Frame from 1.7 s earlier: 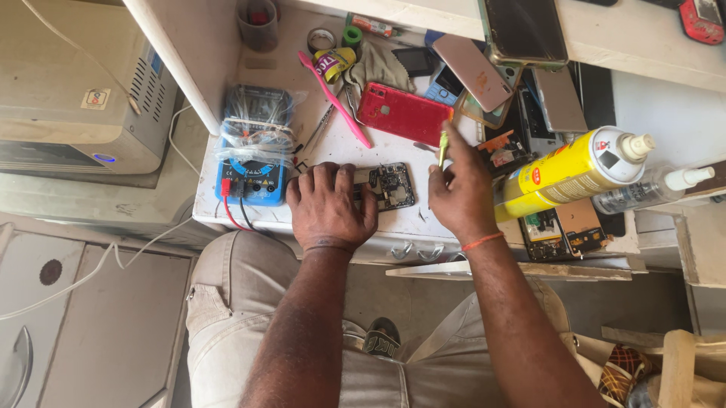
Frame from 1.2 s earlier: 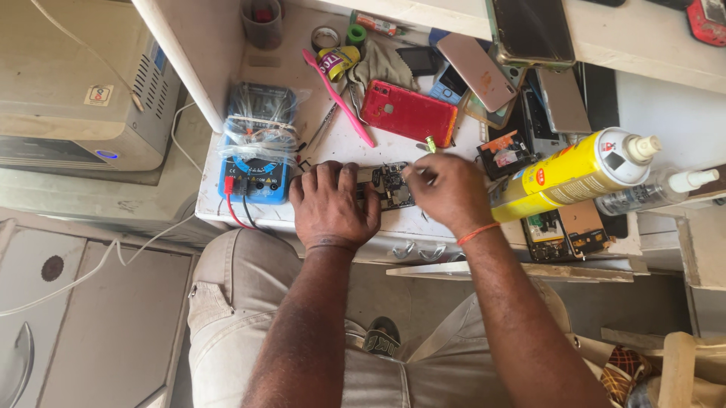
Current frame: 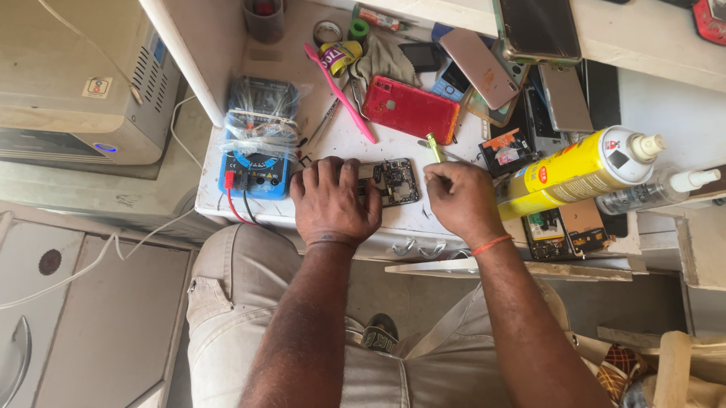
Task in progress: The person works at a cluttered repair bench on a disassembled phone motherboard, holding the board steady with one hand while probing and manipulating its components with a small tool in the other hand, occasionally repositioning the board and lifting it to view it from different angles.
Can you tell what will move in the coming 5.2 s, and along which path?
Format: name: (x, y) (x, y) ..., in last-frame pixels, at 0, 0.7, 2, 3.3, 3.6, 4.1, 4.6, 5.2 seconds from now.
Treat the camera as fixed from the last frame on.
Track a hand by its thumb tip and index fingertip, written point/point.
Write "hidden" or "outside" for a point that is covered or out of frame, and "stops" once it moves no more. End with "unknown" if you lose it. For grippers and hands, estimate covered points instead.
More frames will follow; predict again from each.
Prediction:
yellow-green precision screwdriver: (437, 153) (438, 149) (443, 141) (439, 144) (439, 145) (430, 139) stops
right hand: (430, 175)/(427, 171) (440, 157)/(441, 160) (424, 153)/(466, 108) (424, 158)/(456, 114) (426, 155)/(450, 118) (421, 150)/(431, 113) (419, 147)/(437, 109) (421, 147)/(443, 102)

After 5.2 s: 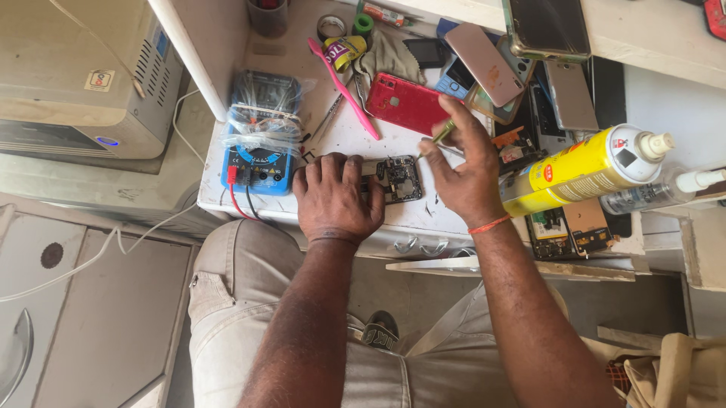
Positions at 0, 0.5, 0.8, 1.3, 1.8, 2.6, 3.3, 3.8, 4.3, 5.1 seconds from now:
yellow-green precision screwdriver: (439, 136) (440, 136) (439, 137) (442, 137) (441, 139) (442, 137) (443, 135) (448, 139) (440, 141) (437, 159)
right hand: (425, 144)/(447, 99) (431, 144)/(452, 94) (427, 150)/(452, 94) (434, 145)/(467, 97) (430, 146)/(457, 101) (437, 145)/(460, 95) (428, 146)/(458, 101) (444, 144)/(467, 102) (441, 151)/(443, 117) (407, 170)/(417, 173)

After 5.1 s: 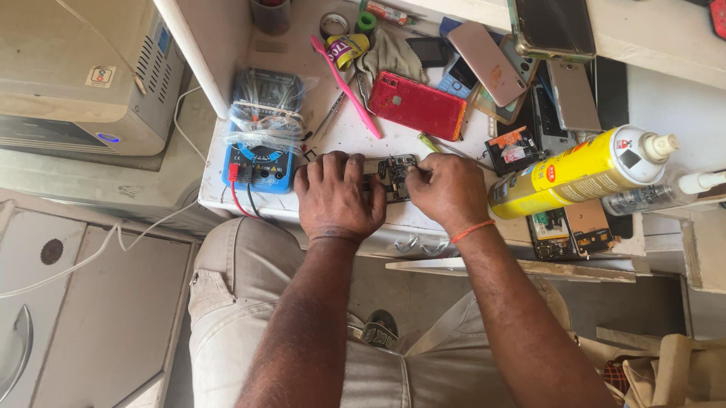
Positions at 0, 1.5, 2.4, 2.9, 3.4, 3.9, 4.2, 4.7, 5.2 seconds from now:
flat metal pry tool: (461, 154) (461, 154) (449, 144) (499, 158) (532, 188) (509, 196) (490, 197) (471, 180) (465, 167)
right hand: (408, 169)/(418, 172) (421, 190)/(426, 191) (461, 155)/(457, 149) (485, 166)/(486, 150) (460, 201)/(461, 198) (439, 194)/(449, 193) (435, 190)/(445, 194) (430, 176)/(443, 183) (428, 166)/(443, 174)

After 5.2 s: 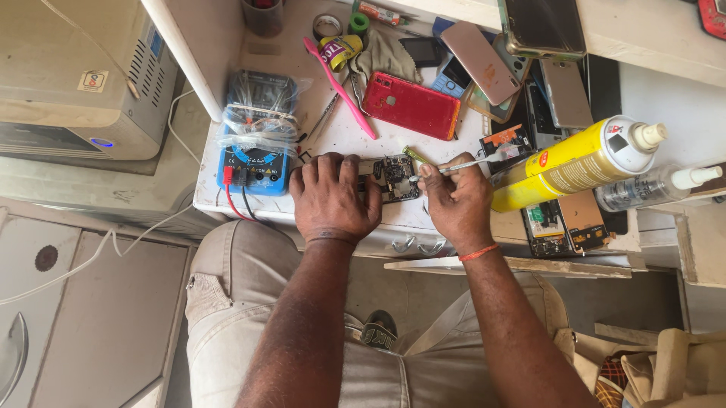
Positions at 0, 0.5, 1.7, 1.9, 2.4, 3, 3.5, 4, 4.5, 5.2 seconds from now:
flat metal pry tool: (457, 167) (452, 154) (450, 205) (476, 189) (468, 183) (471, 172) (477, 178) (482, 183) (467, 180) (435, 203)
right hand: (424, 166)/(439, 174) (418, 158)/(428, 160) (423, 192)/(432, 196) (441, 182)/(451, 187) (431, 181)/(444, 183) (435, 176)/(443, 177) (405, 191)/(398, 184) (448, 180)/(460, 183) (429, 181)/(442, 186) (407, 205)/(419, 207)

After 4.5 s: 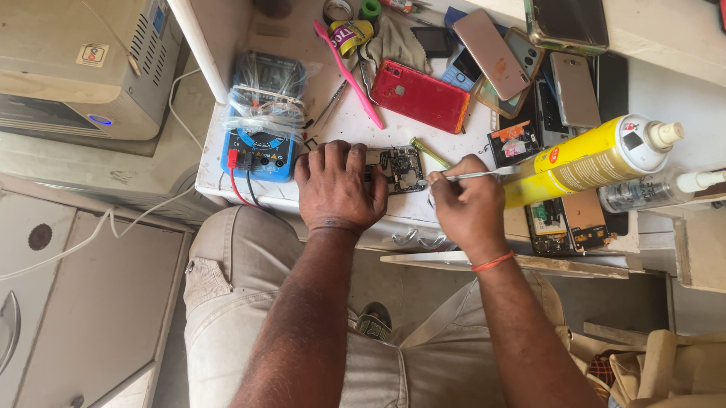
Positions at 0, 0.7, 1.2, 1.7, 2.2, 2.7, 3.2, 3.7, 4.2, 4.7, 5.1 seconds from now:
flat metal pry tool: (471, 175) (439, 197) (471, 202) (477, 202) (480, 187) (480, 182) (481, 186) (478, 175) (469, 183) (458, 212) (459, 216)
disassembled phone with exposed motherboard: (391, 171) (390, 169) (388, 169) (389, 169) (388, 169) (388, 169) (389, 169) (390, 170) (382, 172) (376, 184) (376, 185)
left hand: (377, 173)/(361, 150) (374, 174)/(359, 149) (373, 173)/(357, 150) (373, 173)/(357, 151) (373, 174)/(356, 152) (373, 175)/(357, 151) (374, 178)/(359, 150) (374, 178)/(358, 150) (372, 168)/(357, 153) (378, 191)/(359, 159) (388, 223)/(369, 161)
right hand: (432, 174)/(445, 180) (410, 198)/(422, 200) (436, 192)/(447, 191) (445, 192)/(452, 188) (446, 181)/(454, 177) (447, 180)/(455, 176) (445, 180)/(453, 176) (443, 172)/(452, 168) (436, 178)/(445, 176) (434, 204)/(439, 201) (430, 205)/(438, 203)

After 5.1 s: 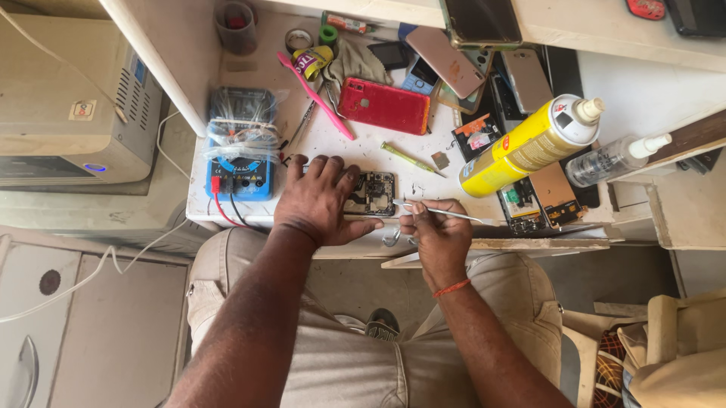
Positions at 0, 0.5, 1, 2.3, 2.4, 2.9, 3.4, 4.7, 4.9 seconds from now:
flat metal pry tool: (444, 212) (442, 215) (441, 217) (445, 218) (438, 231) (410, 227) (408, 227) (438, 222) (441, 222)
left hand: (376, 228)/(351, 172) (389, 223)/(354, 175) (389, 217)/(357, 174) stops
right hand: (415, 205)/(423, 202) (415, 205)/(417, 205) (414, 206)/(418, 206) (417, 210)/(420, 210) (418, 219)/(413, 218) (418, 226)/(414, 229) (415, 230)/(410, 235) (423, 211)/(424, 221) (426, 212)/(426, 220)

